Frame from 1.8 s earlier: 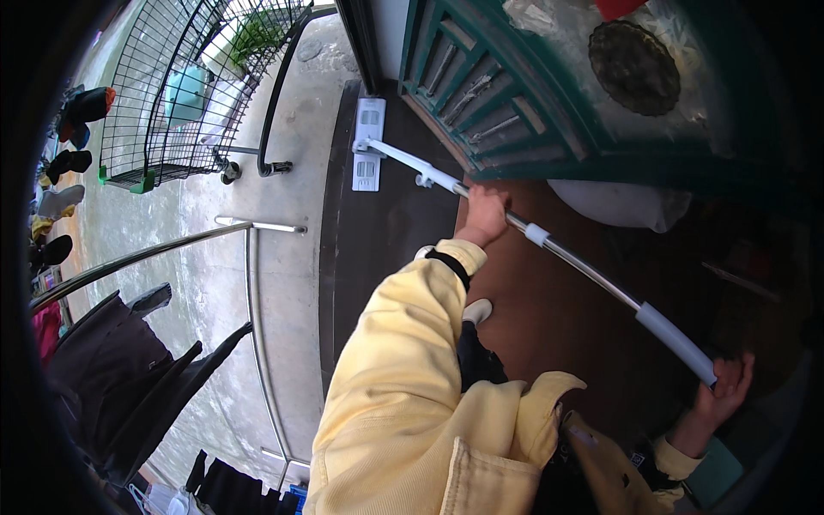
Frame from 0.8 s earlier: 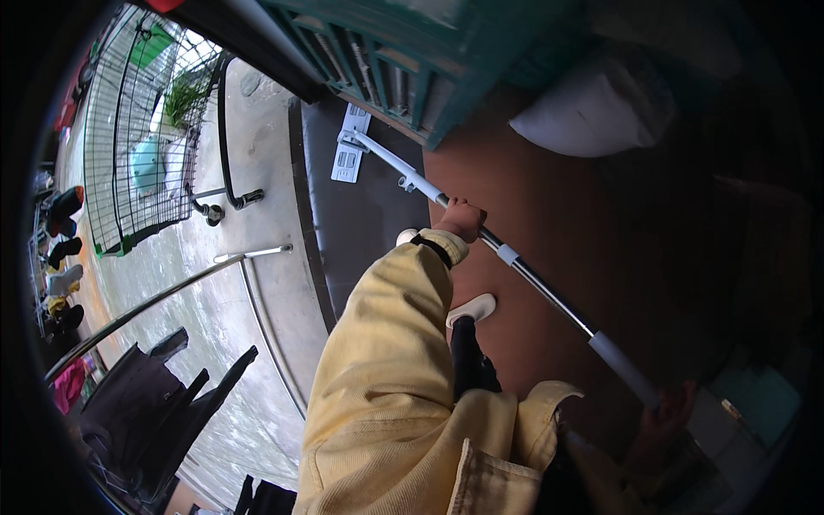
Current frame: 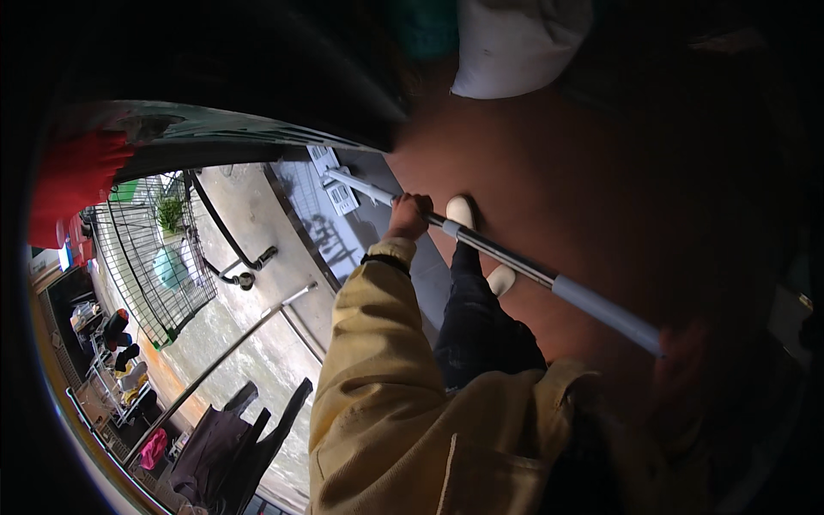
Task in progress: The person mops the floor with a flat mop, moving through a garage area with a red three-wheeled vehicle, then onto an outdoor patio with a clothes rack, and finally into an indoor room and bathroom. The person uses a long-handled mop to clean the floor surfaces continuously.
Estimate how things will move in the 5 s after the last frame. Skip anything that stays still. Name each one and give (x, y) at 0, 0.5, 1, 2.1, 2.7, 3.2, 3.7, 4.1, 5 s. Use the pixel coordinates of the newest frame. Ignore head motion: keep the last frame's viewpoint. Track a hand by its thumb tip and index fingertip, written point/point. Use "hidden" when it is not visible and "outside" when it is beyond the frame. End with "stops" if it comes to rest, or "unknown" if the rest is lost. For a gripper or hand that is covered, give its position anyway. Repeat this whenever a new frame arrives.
long-handled flat mop: (439, 221) (358, 180) (483, 200) (494, 55) (588, 100) (582, 48) (557, 45) (593, 40) outside
left hand: (424, 216)/(426, 212) (357, 197)/(362, 195) (475, 213)/(479, 210) (488, 90)/(472, 83) (568, 134)/(569, 128) (564, 67)/(564, 64) (542, 58)/(540, 54) (579, 60)/(579, 52) (537, 11)/(534, 5)
right hand: (668, 346)/(680, 322) (615, 195)/(604, 175) (782, 276)/(774, 236) unknown

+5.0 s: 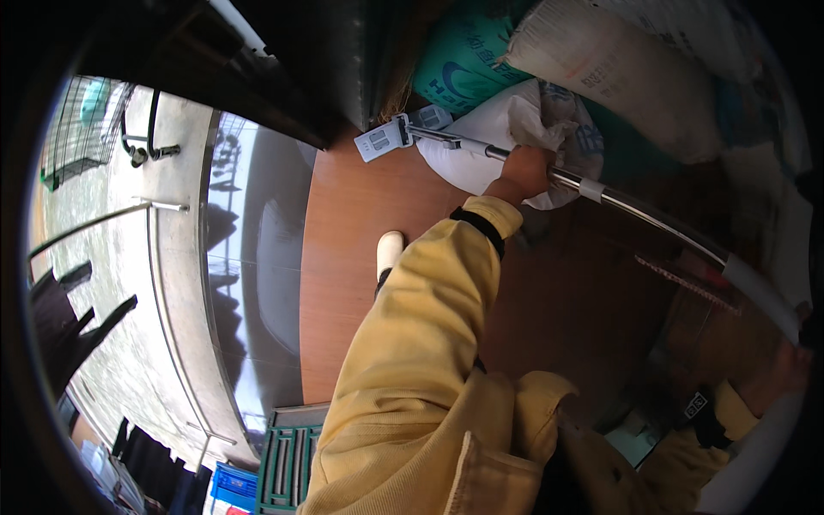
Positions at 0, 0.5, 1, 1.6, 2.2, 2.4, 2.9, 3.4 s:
long-handled flat mop: (565, 179) (513, 233) (536, 316) (548, 375) (493, 340) (453, 319) (359, 317) (318, 437)
left hand: (542, 174)/(546, 168) (493, 223)/(495, 218) (520, 301)/(520, 299) (538, 369)/(540, 365) (476, 324)/(475, 321) (437, 298)/(438, 296) (360, 280)/(359, 274) (337, 382)/(333, 387)

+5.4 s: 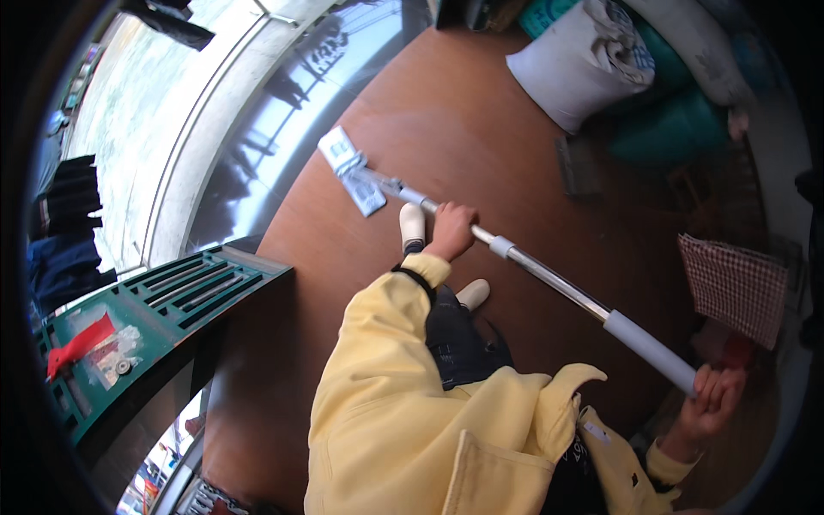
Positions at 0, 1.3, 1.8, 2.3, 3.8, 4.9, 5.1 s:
long-handled flat mop: (484, 236) (355, 167) (563, 289) (581, 402) (444, 463) (378, 496) (445, 497)
left hand: (470, 227)/(473, 225) (348, 192)/(351, 184) (532, 267)/(535, 263) (563, 383)/(562, 380) (441, 447)/(441, 443) (364, 442)/(367, 442) (425, 432)/(430, 433)
right hand: (724, 383)/(721, 381) (584, 235)/(576, 240) (637, 470)/(637, 469) outside outside outside outside

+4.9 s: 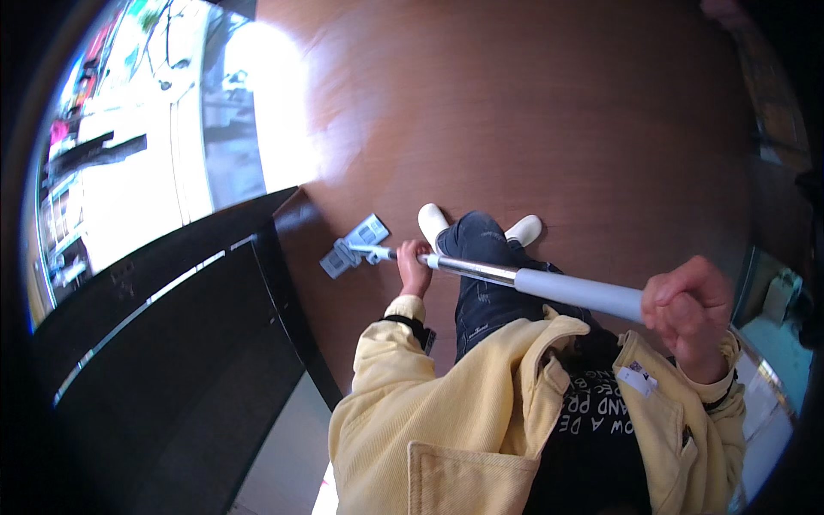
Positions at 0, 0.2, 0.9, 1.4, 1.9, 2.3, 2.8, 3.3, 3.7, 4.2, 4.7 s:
long-handled flat mop: (426, 260) (480, 138) (718, 178) (747, 233) (767, 298) (771, 352) (755, 385) (765, 351) (784, 325) (800, 312) (809, 290)
left hand: (425, 254)/(427, 249) (454, 159)/(461, 154) (675, 182)/(680, 182) (688, 206)/(689, 204) (730, 280)/(731, 283) (743, 350)/(747, 349) (738, 375)/(739, 376) (750, 357)/(751, 351) (771, 339)/(771, 336) (791, 320)/(791, 319) (802, 298)/(801, 296)
right hand: (668, 294)/(662, 300) (783, 226)/(775, 234) (774, 381)/(775, 381) (782, 366)/(778, 355) (792, 371)/(789, 369) (789, 385)/(787, 384) (748, 433)/(750, 431) (755, 386)/(754, 384) (778, 350)/(776, 348) (797, 323)/(796, 323) (806, 298)/(806, 299)

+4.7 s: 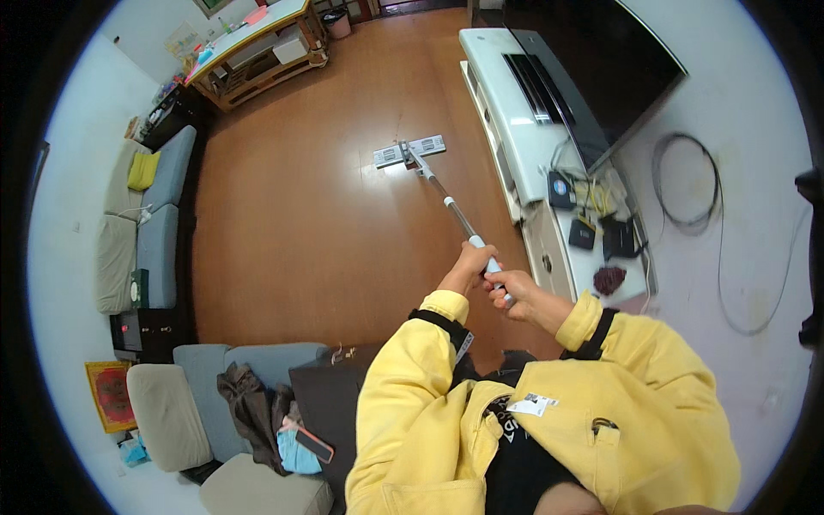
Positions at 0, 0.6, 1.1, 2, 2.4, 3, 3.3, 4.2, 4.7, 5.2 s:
long-handled flat mop: (443, 194) (406, 37) outside outside outside outside outside outside outside outside
left hand: (494, 248)/(488, 250) (420, 74)/(419, 77) (420, 20)/(419, 22) outside outside outside outside outside outside outside
right hand: (486, 274)/(488, 275) (402, 68)/(404, 70) (409, 10)/(410, 12) outside outside outside outside outside stops

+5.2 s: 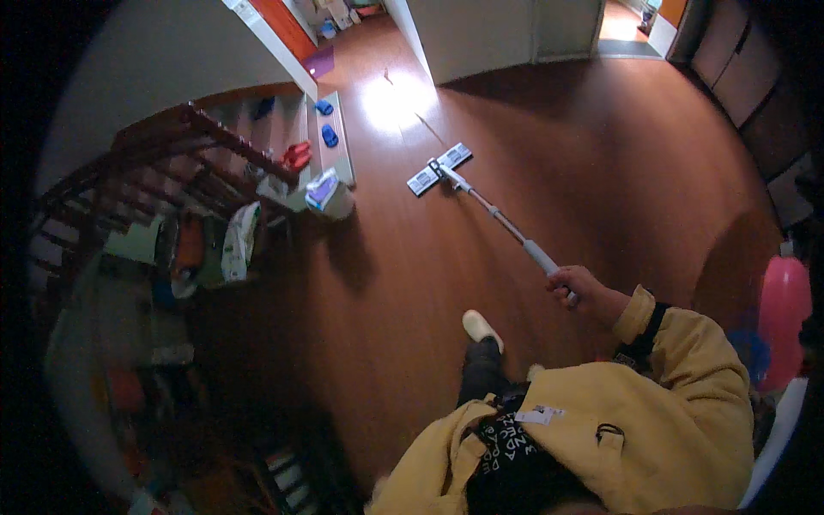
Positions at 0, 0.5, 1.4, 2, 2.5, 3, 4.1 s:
long-handled flat mop: (484, 202) (411, 140) (343, 26) (321, 3) outside (302, 9) (250, 37)
left hand: (406, 422)/(399, 422) (350, 224)/(349, 217) (271, 131)/(272, 131) (286, 104)/(285, 105) (308, 30)/(311, 34) (303, 23)/(308, 21) (247, 43)/(249, 42)
right hand: (550, 279)/(550, 279) (450, 187)/(451, 188) (355, 39)/(356, 40) (335, 6)/(336, 6) outside outside (263, 16)/(265, 18)

